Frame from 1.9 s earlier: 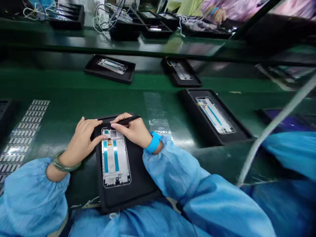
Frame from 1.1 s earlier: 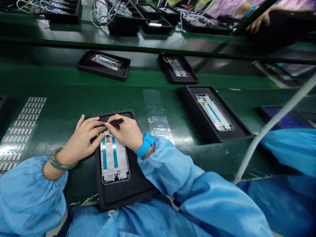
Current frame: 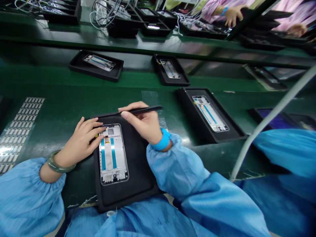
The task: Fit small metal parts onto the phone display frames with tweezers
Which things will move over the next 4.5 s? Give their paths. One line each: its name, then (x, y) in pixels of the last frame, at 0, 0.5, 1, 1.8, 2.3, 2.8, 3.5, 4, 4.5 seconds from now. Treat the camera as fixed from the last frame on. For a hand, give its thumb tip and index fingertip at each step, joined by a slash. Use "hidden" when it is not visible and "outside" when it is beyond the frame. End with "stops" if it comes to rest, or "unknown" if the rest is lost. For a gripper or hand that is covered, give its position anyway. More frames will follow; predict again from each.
black tweezers: (141, 111) (186, 134) (181, 142) (182, 141) (168, 129) (133, 114) (126, 115) stops
small metal part: hidden hidden hidden (160, 147) (145, 138) (116, 124) (112, 127) stops
left hand: (101, 137)/(106, 130) (144, 168)/(150, 153) (163, 172)/(164, 158) (164, 173)/(164, 158) (144, 140)/(141, 144) (108, 141)/(107, 127) (111, 144)/(110, 132) (111, 144)/(110, 132) (110, 142)/(114, 131)
right hand: (122, 113)/(124, 111) (174, 131)/(176, 133) (168, 141)/(170, 142) (173, 139)/(173, 140) (154, 130)/(153, 127) (122, 115)/(124, 113) (114, 120)/(118, 118) stops

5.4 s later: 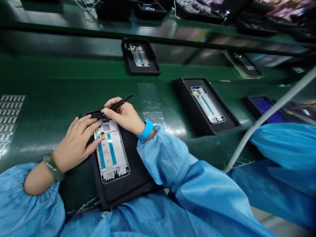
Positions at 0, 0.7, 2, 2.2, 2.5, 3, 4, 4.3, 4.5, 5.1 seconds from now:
black tweezers: (117, 105) (113, 110) (110, 110) (110, 110) (109, 111) (107, 110) (104, 115) (108, 107) (106, 98) hidden
black tray with phone display frame: (121, 157) (121, 157) (121, 157) (121, 157) (121, 157) (121, 157) (121, 157) (120, 154) (111, 144) (42, 51)
black tray with phone display frame: (141, 57) (141, 57) (141, 57) (141, 57) (141, 57) (141, 57) (141, 57) (141, 57) (141, 57) (106, 53)
left hand: (99, 139)/(102, 124) (98, 137)/(101, 125) (97, 138)/(101, 124) (97, 138)/(101, 124) (98, 138)/(100, 124) (98, 140)/(101, 123) (98, 139)/(101, 125) (97, 138)/(99, 127) (74, 124)/(74, 108) (47, 112)/(51, 105)
right hand: (103, 110)/(106, 107) (101, 115)/(102, 113) (99, 115)/(101, 114) (99, 115)/(101, 114) (98, 116)/(100, 115) (98, 115)/(99, 114) (99, 116)/(98, 116) (112, 108)/(111, 103) (110, 98)/(110, 96) (114, 71)/(112, 69)

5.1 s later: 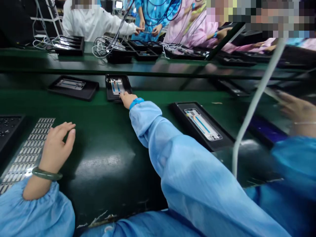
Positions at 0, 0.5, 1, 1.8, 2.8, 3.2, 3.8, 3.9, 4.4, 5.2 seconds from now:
black tweezers: hidden hidden (178, 156) (173, 153) (171, 152) (176, 150) (149, 125) (141, 119) (131, 121) (130, 122)
black tray with phone display frame: (118, 88) (129, 116) (134, 165) stops
small metal part: hidden hidden hidden hidden (157, 160) (162, 158) (134, 139) (127, 132) (118, 134) (119, 134)
left hand: (74, 132)/(76, 126) (90, 141)/(90, 131) (97, 145)/(100, 134) (157, 181)/(158, 168) (158, 182)/(159, 169) (158, 181)/(159, 168) (127, 147)/(126, 143) (119, 144)/(118, 136) (114, 144)/(111, 134) (115, 148)/(116, 139)
right hand: (123, 99)/(121, 97) (131, 131)/(128, 129) (171, 163)/(159, 169) (164, 150)/(168, 151) (163, 149)/(167, 151) (169, 145)/(170, 148) (139, 123)/(142, 124) (130, 119)/(135, 120) (122, 122)/(125, 123) (122, 123)/(125, 123)

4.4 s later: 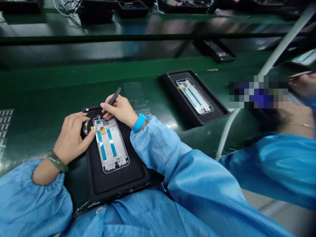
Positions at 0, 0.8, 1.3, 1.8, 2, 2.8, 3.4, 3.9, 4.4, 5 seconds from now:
black tweezers: (112, 101) (111, 102) (111, 102) (114, 100) (111, 101) (108, 106) (107, 109) (105, 108) (107, 106) (108, 105)
left hand: (94, 131)/(90, 120) (97, 135)/(97, 125) (97, 135)/(99, 125) (98, 133)/(102, 122) stops
right hand: (100, 105)/(105, 104) (101, 105)/(105, 105) (101, 106)/(104, 105) (101, 103)/(106, 102) (101, 103)/(105, 101) (100, 110)/(101, 107) (100, 110)/(100, 109) (99, 110)/(98, 110) (99, 110)/(101, 107) (99, 109)/(102, 107)

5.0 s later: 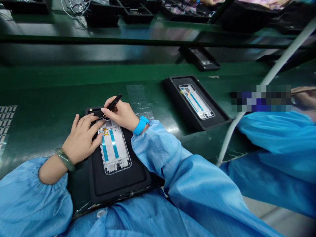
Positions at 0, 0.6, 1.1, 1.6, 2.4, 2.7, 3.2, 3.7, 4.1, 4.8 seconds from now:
black tweezers: (112, 106) (111, 107) (110, 109) (108, 107) (113, 105) (111, 108) (133, 93) (129, 85) (141, 68) (222, 103)
black tray with phone display frame: (118, 152) (118, 152) (118, 152) (118, 152) (118, 152) (118, 152) (118, 152) (105, 118) (104, 55) (104, 55)
left hand: (101, 133)/(104, 123) (101, 133)/(104, 123) (101, 133)/(104, 123) (101, 133)/(105, 122) (102, 133)/(104, 123) (102, 132)/(104, 123) (101, 132)/(104, 122) (77, 117)/(71, 105) (78, 117)/(74, 109) (94, 124)/(91, 114)
right hand: (103, 109)/(105, 108) (102, 110)/(105, 108) (101, 112)/(102, 110) (100, 110)/(102, 108) (104, 109)/(106, 107) (102, 110)/(103, 109) (123, 89)/(120, 91) (126, 88)/(127, 87) (138, 70)/(142, 71) (216, 105)/(221, 106)

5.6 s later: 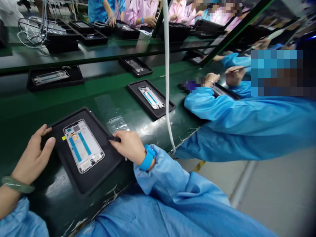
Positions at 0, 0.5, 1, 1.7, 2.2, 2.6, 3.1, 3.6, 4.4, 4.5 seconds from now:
black tweezers: (115, 139) (139, 127) (130, 134) (131, 134) (131, 133) (134, 131) (132, 132) (133, 133) (128, 132) (129, 132)
black tray with phone display frame: (86, 149) (82, 153) stops
left hand: (52, 139)/(45, 124) (79, 150)/(81, 136) (122, 163)/(123, 151) (123, 164)/(123, 151) (119, 146)/(118, 146) (116, 144)/(117, 149) (118, 144)/(118, 143) (118, 142)/(116, 145) (123, 159)/(121, 152) (121, 159)/(121, 152)
right hand: (109, 141)/(111, 139) (133, 122)/(133, 128) (120, 134)/(124, 136) (119, 135)/(124, 137) (123, 129)/(126, 133) (126, 129)/(128, 133) (125, 128)/(127, 132) (126, 128)/(128, 132) (119, 130)/(123, 133) (120, 129)/(123, 133)

